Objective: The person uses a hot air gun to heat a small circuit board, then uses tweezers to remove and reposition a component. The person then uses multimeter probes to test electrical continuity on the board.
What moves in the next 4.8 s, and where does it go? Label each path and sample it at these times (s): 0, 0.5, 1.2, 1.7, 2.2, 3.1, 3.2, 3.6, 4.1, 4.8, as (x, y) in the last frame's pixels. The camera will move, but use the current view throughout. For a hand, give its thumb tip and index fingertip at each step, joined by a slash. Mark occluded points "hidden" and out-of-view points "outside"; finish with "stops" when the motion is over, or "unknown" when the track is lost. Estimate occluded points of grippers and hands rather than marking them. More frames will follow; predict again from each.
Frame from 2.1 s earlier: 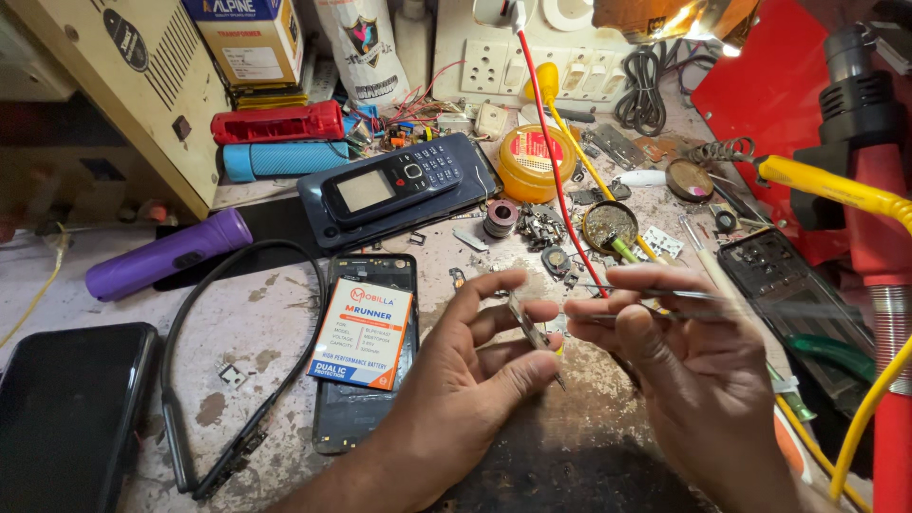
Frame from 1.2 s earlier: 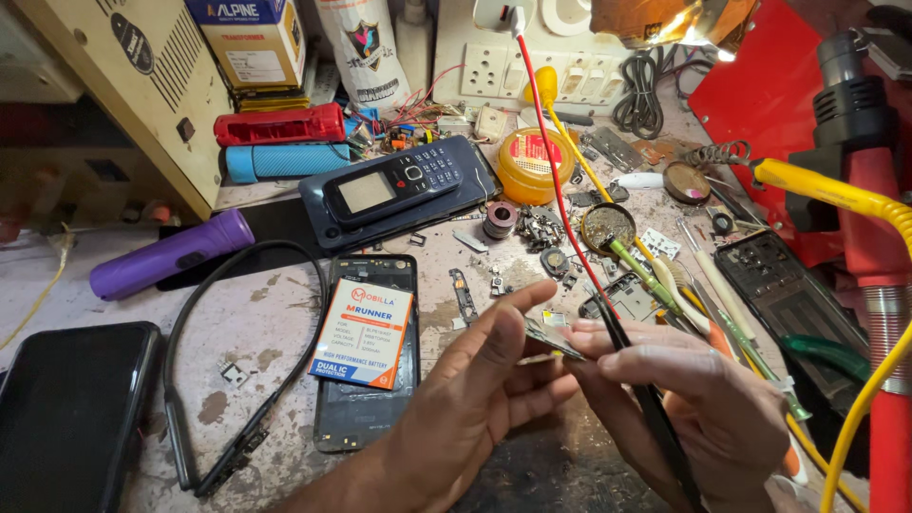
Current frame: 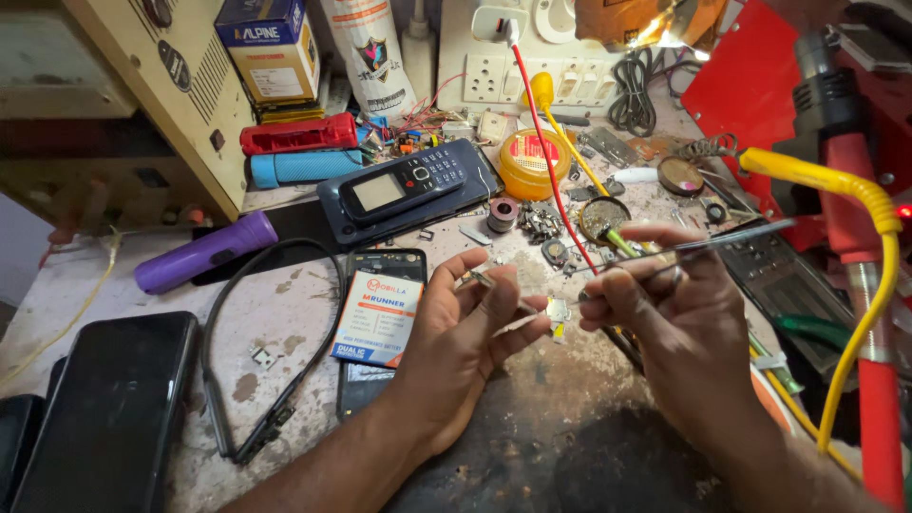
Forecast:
small green circuit board: (499, 289) (539, 312) (540, 316) (542, 322) (540, 322) (537, 318) (523, 315) (540, 320) stops
long metal tweezers: (691, 248) (722, 367) (694, 400) (677, 426) (670, 411) (613, 438) (611, 427) (684, 397) (679, 389) (699, 408)
left hand: (504, 280)/(493, 259) (523, 291)/(532, 286) (517, 293)/(541, 293) (527, 298)/(538, 297) (523, 298)/(538, 299) (523, 294)/(537, 298) (524, 295)/(535, 303) (525, 291)/(539, 286) (531, 296)/(539, 294) (522, 293)/(531, 271)
right hand: (616, 274)/(623, 236) (611, 346)/(650, 316) (601, 366)/(634, 359) (574, 367)/(613, 373) (583, 369)/(627, 370) (559, 371)/(574, 379) (560, 367)/(575, 371) (591, 365)/(624, 355) (583, 359)/(613, 355) (602, 357)/(642, 356)

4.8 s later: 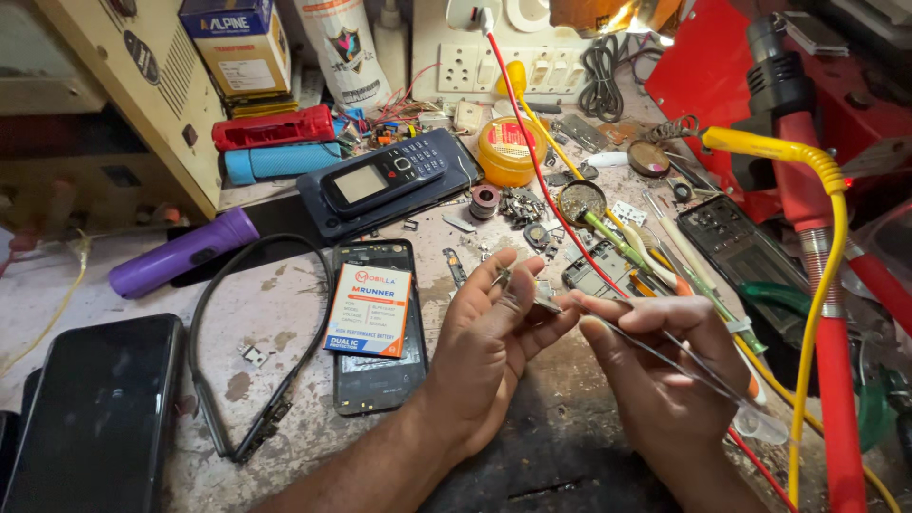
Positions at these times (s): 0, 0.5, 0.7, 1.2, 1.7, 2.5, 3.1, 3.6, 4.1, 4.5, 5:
small green circuit board: (530, 295) (532, 296) (531, 291) (531, 301) (532, 307) (521, 315) stops
long metal tweezers: (681, 368) (674, 375) (682, 387) (670, 390) (653, 386) (596, 412) (584, 415) (609, 411) (560, 413) (614, 400) (619, 400)
left hand: (512, 272)/(517, 253) (491, 259)/(531, 260) (479, 256)/(532, 266) (474, 258)/(554, 265) (479, 271)/(555, 287) (476, 276)/(536, 304) (469, 274)/(539, 298) (468, 273)/(538, 296) (464, 279)/(534, 299) (465, 283)/(530, 300) (464, 272)/(532, 293)
right hand: (590, 329)/(627, 325) (585, 349)/(626, 337) (580, 351)/(622, 338) (570, 356)/(615, 341) (564, 354)/(602, 340) (541, 367)/(556, 362) (533, 372)/(544, 365) (530, 363)/(554, 360) (527, 386)/(526, 360) (537, 350)/(566, 345) (540, 351)/(563, 351)

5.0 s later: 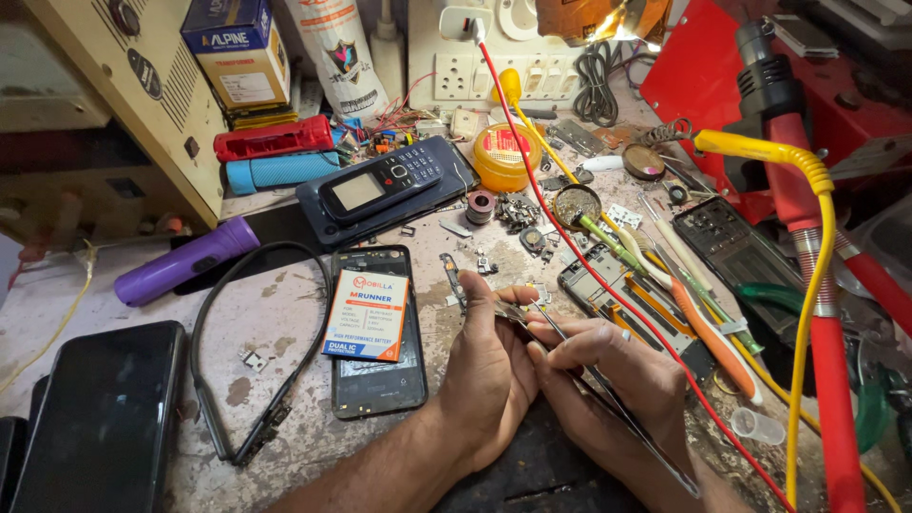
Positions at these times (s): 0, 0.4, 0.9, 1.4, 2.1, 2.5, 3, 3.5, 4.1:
small green circuit board: (513, 315) (516, 312) (517, 314) (511, 314) (518, 319) (509, 309) (501, 311) (515, 321) (551, 309)
long metal tweezers: (613, 402) (613, 390) (628, 396) (589, 402) (582, 418) (704, 349) (655, 326) (681, 354) (643, 375)
small pale grey square pad: hidden hidden hidden hidden hidden hidden (487, 316) (496, 321) (537, 311)
left hand: (461, 277)/(529, 297) (464, 280)/(529, 298) (480, 279)/(534, 304) (468, 281)/(526, 300) (480, 277)/(537, 295) (478, 268)/(534, 259) (451, 264)/(534, 266) (466, 264)/(519, 291) (508, 280)/(532, 310)
right hand: (535, 355)/(557, 354) (538, 352)/(559, 352) (539, 354)/(564, 352) (529, 362)/(551, 359) (537, 364)/(554, 362) (611, 303)/(640, 301) (577, 310)/(597, 315) (602, 310)/(604, 288) (560, 347)/(589, 309)

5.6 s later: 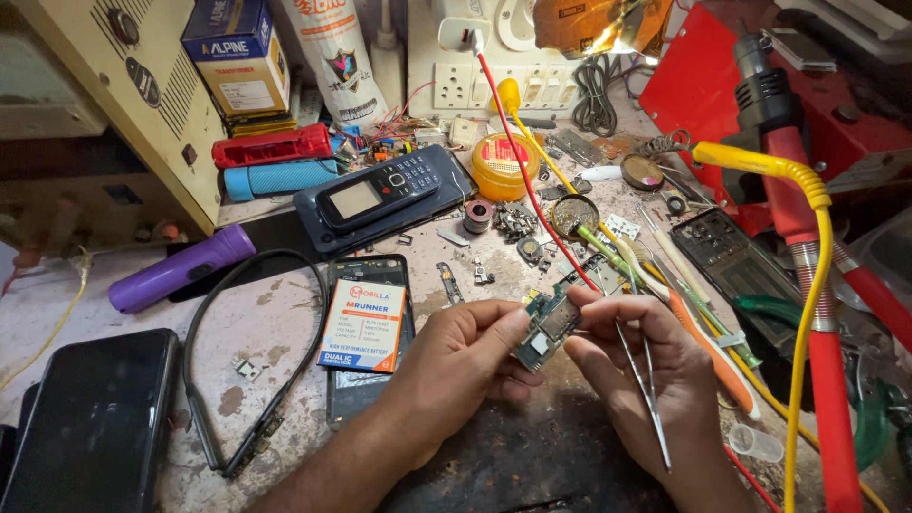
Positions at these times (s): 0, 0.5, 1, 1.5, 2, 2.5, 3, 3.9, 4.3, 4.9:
small green circuit board: (549, 323) (524, 310) (540, 315) stops
long metal tweezers: (644, 382) (701, 353) (685, 323) (688, 333) (682, 329) stops
small pale grey square pad: (540, 343) (532, 324) (548, 330) stops
left hand: (525, 318)/(546, 326) (520, 336)/(501, 261) (548, 371)/(522, 263) (549, 368)/(520, 267) (556, 372)/(524, 270) (553, 371)/(517, 270) stops
right hand: (573, 349)/(586, 317) (660, 315)/(617, 278) (647, 320)/(623, 301) (654, 328)/(630, 317) (649, 324)/(624, 318) (658, 320)/(628, 314) (659, 322)/(634, 317) (657, 323)/(629, 318) (655, 318)/(632, 320) (650, 321)/(629, 325)

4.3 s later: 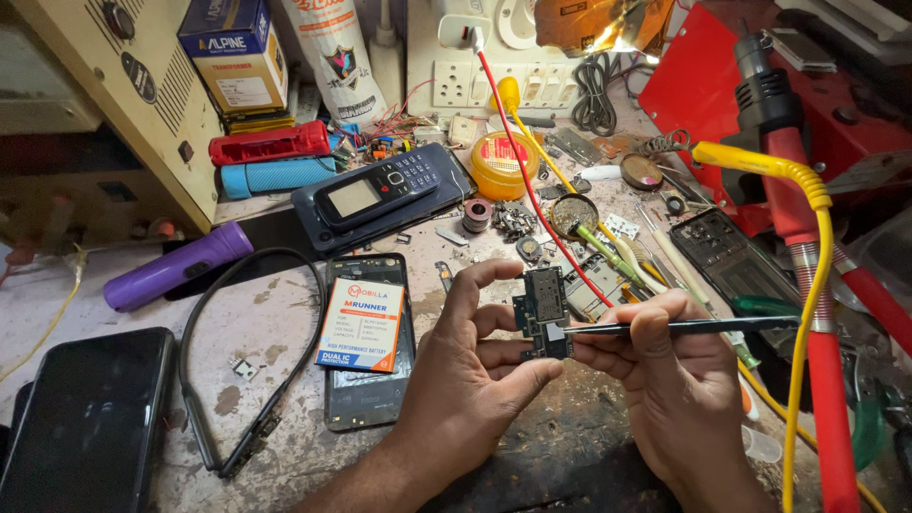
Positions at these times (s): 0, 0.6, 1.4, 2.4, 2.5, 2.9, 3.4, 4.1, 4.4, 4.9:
small green circuit board: (543, 313) (540, 313) (544, 313) (542, 307) (541, 307) (542, 306) (546, 309) (541, 302) (541, 303) (500, 284)
left hand: (552, 369)/(517, 271) (557, 366)/(514, 268) (556, 366)/(517, 268) (555, 364)/(513, 264) (555, 365)/(510, 269) (560, 360)/(513, 265) (565, 361)/(518, 267) (554, 359)/(516, 259) (552, 359)/(515, 262) (511, 328)/(480, 236)
right hand: (655, 318)/(631, 321) (650, 322)/(628, 326) (648, 327)/(624, 319) (647, 326)/(625, 317) (646, 325)/(624, 316) (646, 318)/(620, 313) (640, 317)/(616, 318) (641, 325)/(621, 329) (664, 317)/(634, 318) (616, 294)/(609, 304)

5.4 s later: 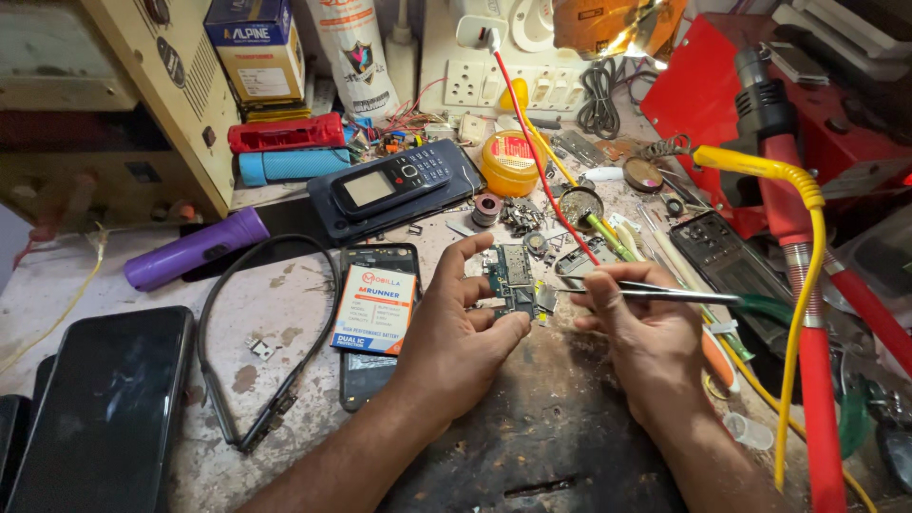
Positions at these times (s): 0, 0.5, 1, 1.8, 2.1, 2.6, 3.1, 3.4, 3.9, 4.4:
small green circuit board: (510, 281) (512, 277) (522, 277) stops
left hand: (525, 320)/(490, 241) (524, 319)/(491, 236) (540, 323)/(496, 238) stops
right hand: (598, 276)/(598, 275) (623, 277)/(623, 280) (595, 304)/(600, 294) (593, 305)/(602, 299) (599, 301)/(607, 291) (599, 301)/(607, 297) (602, 295)/(608, 295) stops

